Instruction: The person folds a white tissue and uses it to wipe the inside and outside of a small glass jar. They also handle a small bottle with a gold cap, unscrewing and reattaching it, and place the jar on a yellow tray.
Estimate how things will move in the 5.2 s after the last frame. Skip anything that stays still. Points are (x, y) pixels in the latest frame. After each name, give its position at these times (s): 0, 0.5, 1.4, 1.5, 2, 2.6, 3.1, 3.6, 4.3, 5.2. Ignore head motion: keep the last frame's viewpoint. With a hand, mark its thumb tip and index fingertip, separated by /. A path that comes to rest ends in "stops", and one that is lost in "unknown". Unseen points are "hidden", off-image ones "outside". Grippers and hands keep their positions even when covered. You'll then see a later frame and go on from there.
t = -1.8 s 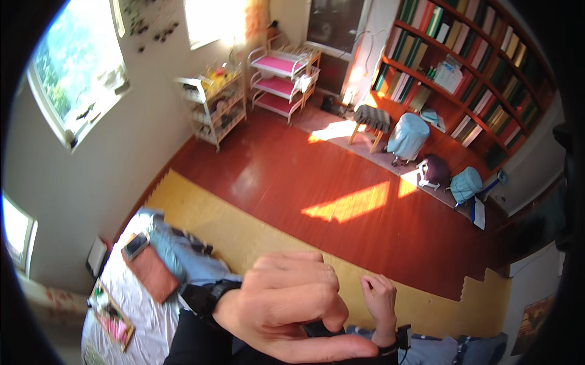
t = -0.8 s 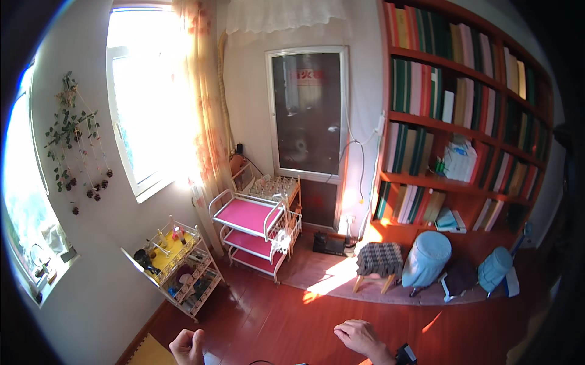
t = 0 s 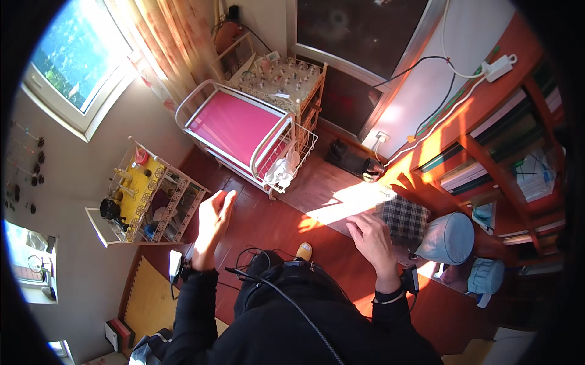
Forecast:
white tissue: (282, 173) (288, 175) (279, 165) (280, 164) (282, 140) (306, 143) (301, 146) (264, 169) (267, 174) (282, 180)
left hand: (234, 194)/(233, 203) (280, 191)/(279, 189) (255, 198)/(255, 190) (234, 207)/(231, 203) (262, 160)/(246, 134) (257, 144)/(257, 144) (234, 145)/(228, 148) (237, 154)/(239, 165) (246, 151)/(254, 154) (264, 158)/(271, 157)
right hand: (350, 225)/(352, 220) (375, 232)/(377, 229) (307, 136)/(283, 135) (317, 130)/(299, 128) (293, 111)/(271, 101) (340, 117)/(328, 100) (383, 118)/(370, 113) (302, 147)/(297, 150) (286, 172)/(281, 159) (294, 167)/(289, 165)

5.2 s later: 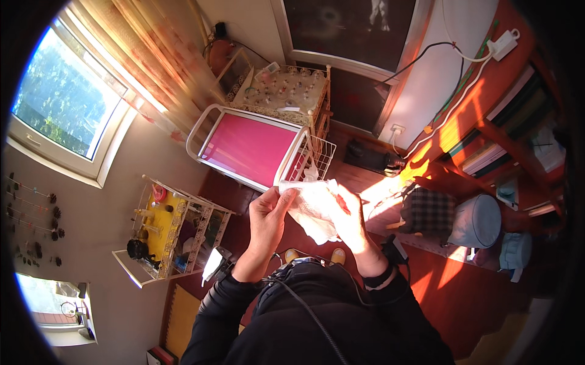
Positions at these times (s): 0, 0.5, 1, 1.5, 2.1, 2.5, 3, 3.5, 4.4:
white tissue: (313, 208) (298, 204) (303, 198) (315, 204) (302, 199) (277, 173) (327, 223) (305, 168) (316, 187)
left hand: (291, 192)/(298, 187) (267, 181)/(274, 180) (299, 206)/(263, 152) (303, 209)/(299, 198) (268, 194)/(270, 176) (276, 184)/(275, 176) (318, 246)/(334, 233) (289, 191)/(285, 173) (338, 244)/(333, 232)
right hand: (323, 192)/(317, 190) (320, 192)/(306, 196) (328, 191)/(332, 157) (335, 207)/(337, 197) (332, 200)/(323, 192) (324, 214)/(327, 212) (354, 161)/(313, 171) (312, 203)/(309, 192) (339, 219)/(321, 204)

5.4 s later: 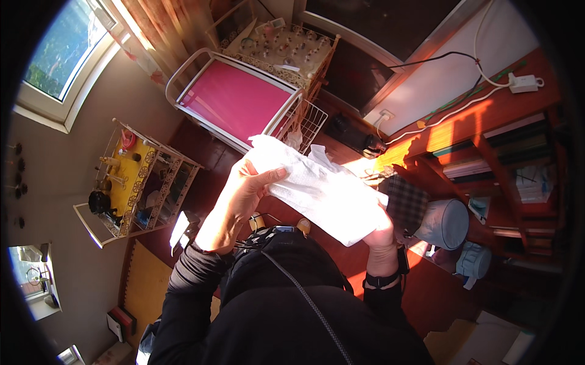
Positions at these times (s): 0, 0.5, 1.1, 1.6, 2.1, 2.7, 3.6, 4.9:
white tissue: (322, 192) (329, 208) (328, 213) (345, 217) (348, 228) (353, 225) (280, 192) (339, 154)
left hand: (283, 172)/(282, 154) (287, 172)/(289, 150) (281, 160)/(280, 166) (313, 209)/(306, 200) (309, 209)/(314, 199) (330, 220)/(341, 210) (255, 171)/(253, 185) (296, 165)/(299, 163)
right hand: (376, 203)/(350, 186) (390, 213)/(370, 200) (388, 217)/(370, 205) (380, 213)/(375, 198) (385, 226)/(378, 205) (402, 193)/(387, 189) (341, 158)/(300, 154) (335, 154)/(343, 147)

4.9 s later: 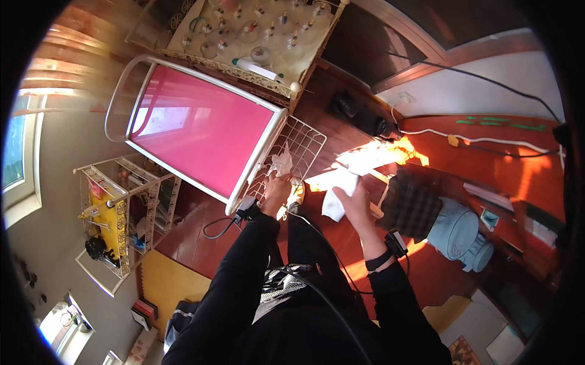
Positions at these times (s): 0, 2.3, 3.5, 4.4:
white tissue: (339, 193) (284, 150) stops
crumpled white tissue: (282, 162) (187, 282) (179, 262) (210, 280)
left hand: (288, 182)/(292, 175) (174, 292)/(170, 275) (185, 283)/(164, 263) (200, 279)/(200, 268)
right hand: (334, 187)/(347, 172) (196, 264)/(193, 255) (208, 265)/(192, 249) (228, 286)/(211, 245)

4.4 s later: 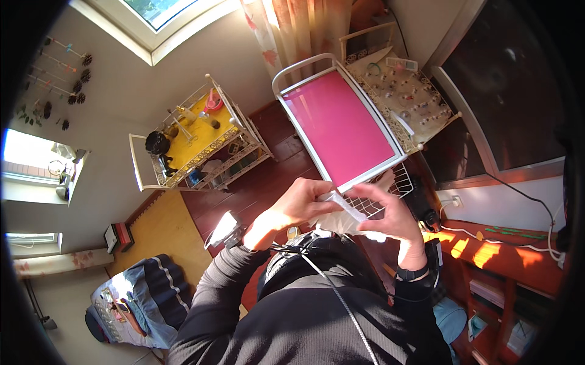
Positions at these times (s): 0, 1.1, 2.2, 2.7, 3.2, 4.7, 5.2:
crumpled white tissue: (343, 210) (363, 217) (389, 207) (405, 198) (379, 191) hidden hidden
small frosted white bottle: (188, 115) (188, 115) (188, 115) (188, 115) (188, 115) (188, 130) (131, 219)
gold pump cap: (180, 109) (180, 109) (180, 109) (180, 109) (180, 109) (163, 128) (125, 194)
left hand: (333, 206)/(335, 200) (352, 221)/(351, 212) (382, 210)/(373, 216) (314, 213)/(311, 210) (283, 230)/(277, 227) (182, 132)/(177, 129) (103, 207)/(109, 192)
right hand: (357, 219)/(359, 189) (372, 223)/(377, 197) (399, 201)/(394, 193) (405, 196)/(412, 193) (382, 190)/(388, 178) (221, 151)/(221, 129) (145, 235)/(148, 234)

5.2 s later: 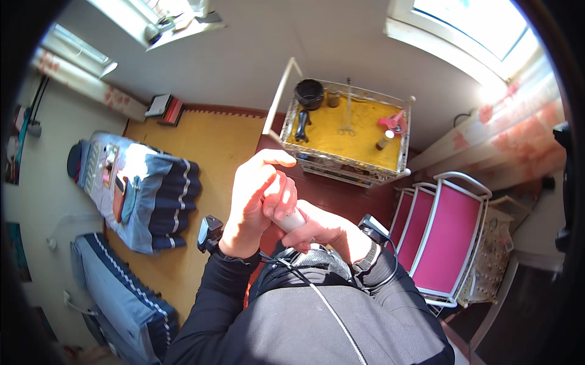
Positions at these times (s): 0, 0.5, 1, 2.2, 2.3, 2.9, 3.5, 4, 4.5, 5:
small frosted white bottle: (290, 220) (180, 186) (137, 147) (168, 60) (164, 58) (158, 46) (154, 41) (168, 43) stops
gold pump cap: (273, 145) (182, 176) (146, 147) (156, 58) (156, 56) (155, 46) (153, 41) (166, 42) (165, 41) (161, 37)
left hand: (264, 175)/(290, 161) (138, 169)/(165, 149) (131, 142)/(136, 128) (153, 56)/(154, 50) (153, 54)/(154, 47) (152, 48)/(154, 38) (147, 42)/(159, 34) (161, 39)/(167, 36) (161, 44)/(167, 33) (155, 36)/(162, 27)
right hand: (284, 243)/(280, 235) (185, 203)/(187, 193) (156, 161)/(159, 149) (171, 73)/(175, 62) (166, 70)/(170, 60) (158, 56)/(164, 47) (155, 50)/(161, 47) (165, 55)/(176, 49) (165, 53)/(174, 43) (170, 52)/(176, 41)

